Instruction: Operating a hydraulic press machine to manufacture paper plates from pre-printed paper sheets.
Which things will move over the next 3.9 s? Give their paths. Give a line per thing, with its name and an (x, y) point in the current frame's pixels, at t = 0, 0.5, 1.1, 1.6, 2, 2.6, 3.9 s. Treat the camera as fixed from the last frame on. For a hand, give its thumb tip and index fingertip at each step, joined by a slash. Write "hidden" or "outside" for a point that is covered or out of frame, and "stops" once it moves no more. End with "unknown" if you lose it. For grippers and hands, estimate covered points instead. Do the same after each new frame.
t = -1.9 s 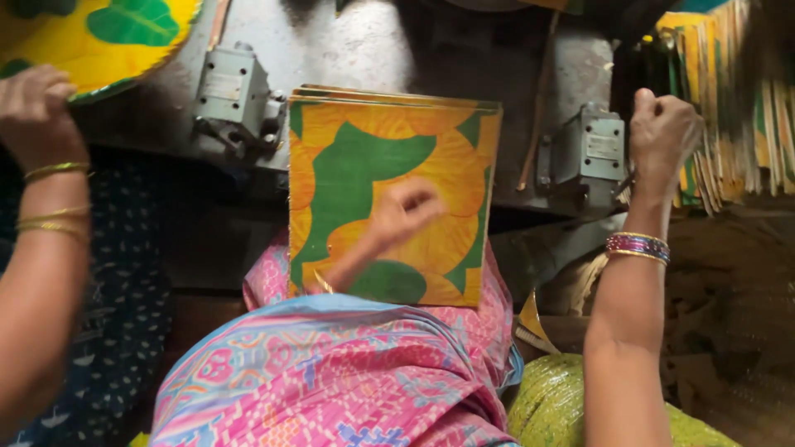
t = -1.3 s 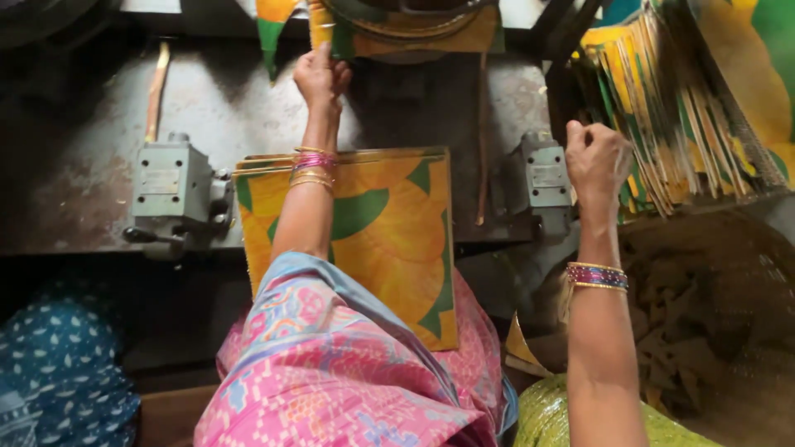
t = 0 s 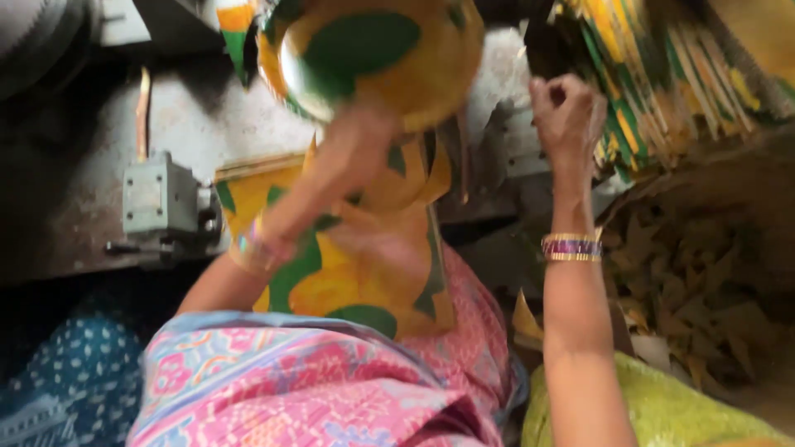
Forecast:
yellow and green paper plate: (370, 56) (366, 193) (537, 259) outside outside hidden hidden
yellow and green printed sheet / paper plate: (338, 255) (338, 255) (338, 255) (338, 255) (338, 255) (300, 237) (181, 337)
left hand: (382, 141)/(384, 134) (285, 212)/(254, 192) (371, 188)/(375, 172) outside/(730, 432) outside (261, 289)/(207, 268) (71, 256)/(54, 231)

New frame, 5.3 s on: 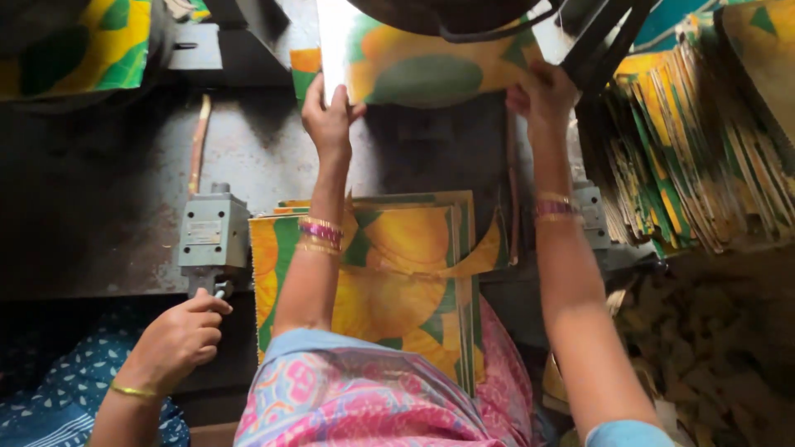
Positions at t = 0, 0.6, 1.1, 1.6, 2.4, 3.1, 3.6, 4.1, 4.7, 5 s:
yellow and green printed sheet / paper plate: (432, 43) (427, 40) (424, 42) (449, 62) (450, 69) (448, 82) (455, 92) (459, 104) (479, 142) (479, 142)
black press control lever: (643, 269) (643, 269) (643, 269) (643, 269) (638, 291) (635, 291) (638, 286) (636, 287) (632, 283) (630, 294)
left hand: (340, 85)/(326, 69) (334, 66)/(317, 64) (322, 63)/(303, 67) (374, 247)/(369, 238) (354, 79)/(341, 86) (348, 86)/(340, 91) (335, 100)/(332, 108) (338, 100)/(338, 98) (344, 116)/(344, 113) (350, 256)/(352, 262)
right hand: (523, 74)/(530, 64) (516, 64)/(533, 54) (514, 68)/(538, 57) (661, 221)/(656, 222) (690, 288)/(654, 300) (688, 286)/(650, 300) (688, 280)/(655, 295) (687, 280)/(650, 297) (676, 273)/(647, 288) (678, 315)/(649, 323)

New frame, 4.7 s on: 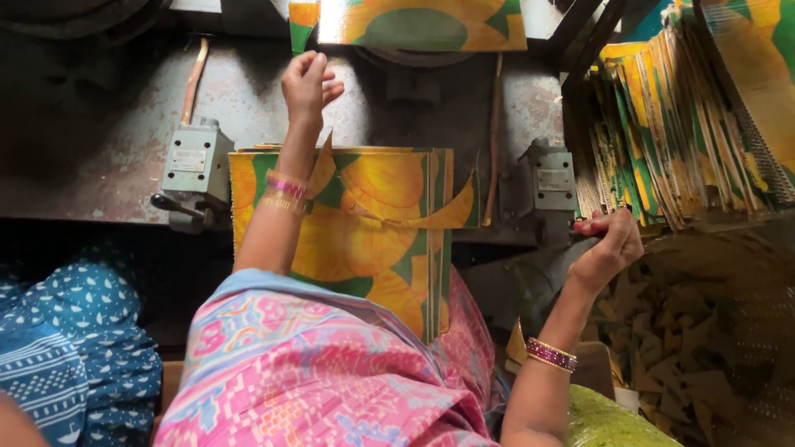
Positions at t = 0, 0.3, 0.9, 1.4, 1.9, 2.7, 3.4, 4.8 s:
curved yellow and green paper trimmings: (407, 222) (407, 222) (407, 222) (407, 222) (407, 222) (407, 222) (407, 222) (398, 203)
black press control lever: (584, 226) (583, 239) (586, 233) (584, 229) (584, 225) (585, 226) (594, 214) (607, 222)
left hand: (319, 56)/(321, 55) (317, 191)/(319, 198) (221, 130)/(218, 149) (226, 107)/(224, 129) (232, 106)/(228, 124) (233, 103)/(226, 122) (301, 148)/(299, 150) (369, 201)/(354, 192)
right hand: (623, 213)/(597, 230) (624, 255)/(597, 265) (631, 236)/(611, 253) (627, 233)/(610, 250) (627, 227)/(608, 241) (625, 228)/(606, 244) (628, 159)/(626, 158) (458, 214)/(459, 213)

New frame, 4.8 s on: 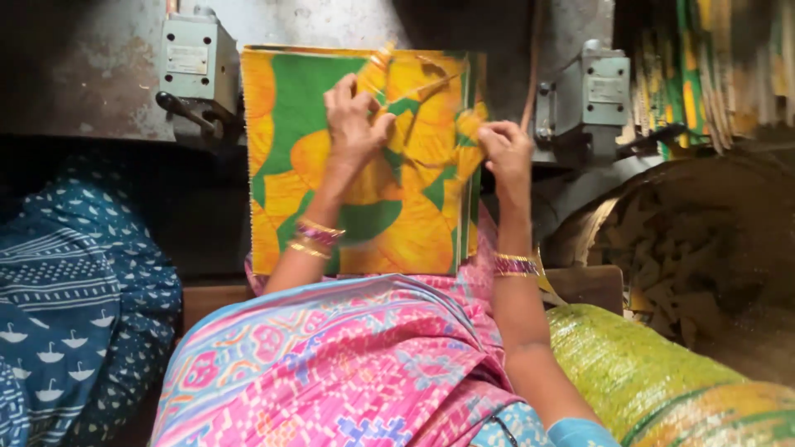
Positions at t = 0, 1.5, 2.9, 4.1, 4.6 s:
black press control lever: (652, 138) (652, 138) (640, 86) (634, 85) (621, 99)
left hand: (389, 118)/(373, 107) (442, 211)/(445, 209) (46, 197)/(44, 199) (111, 122)/(115, 121) (77, 204)/(69, 198)
right hand: (485, 133)/(485, 132) (759, 200)/outside (627, 35)/(627, 41) (623, 39)/(623, 43) (622, 41)/(627, 43)

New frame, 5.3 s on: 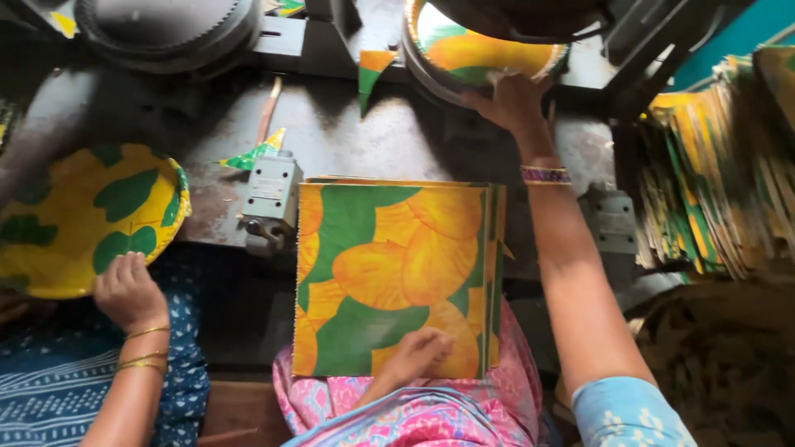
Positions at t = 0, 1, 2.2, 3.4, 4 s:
yellow and green printed sheet / paper plate: (484, 43) (497, 234) hidden hidden hidden
thin wooden stick: (535, 170) (535, 170) (535, 170) (532, 166) (527, 55)
left hand: (138, 257)/(138, 258) (286, 215)/(289, 204) (511, 344)/(511, 321) (320, 277)/(311, 266) (315, 279)/(307, 269)
right hand: (467, 93)/(491, 71) (672, 300)/(668, 277) (563, 292)/(555, 286) (542, 236)/(548, 228) (532, 85)/(532, 78)

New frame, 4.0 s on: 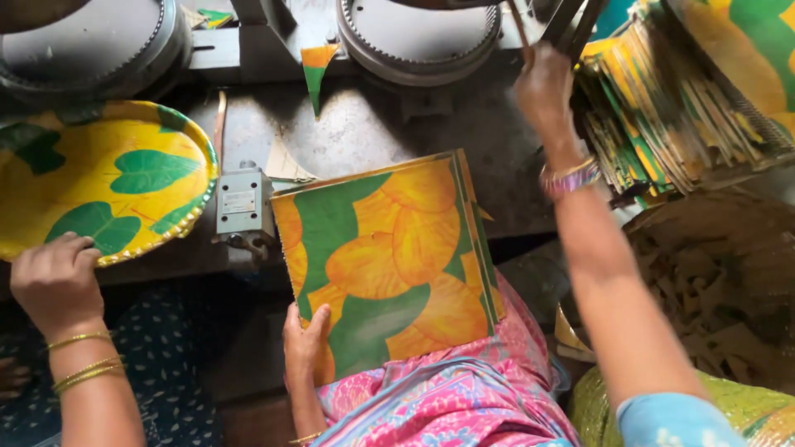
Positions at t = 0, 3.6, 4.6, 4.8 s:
thin wooden stick: (519, 25) hidden (509, 172) (509, 172)
left hand: (326, 305)/(315, 295) (371, 374)/(354, 350) (338, 257)/(303, 232) (342, 258)/(298, 228)
right hand: (529, 60)/(529, 52) outside (479, 220)/(498, 200) (480, 230)/(492, 218)

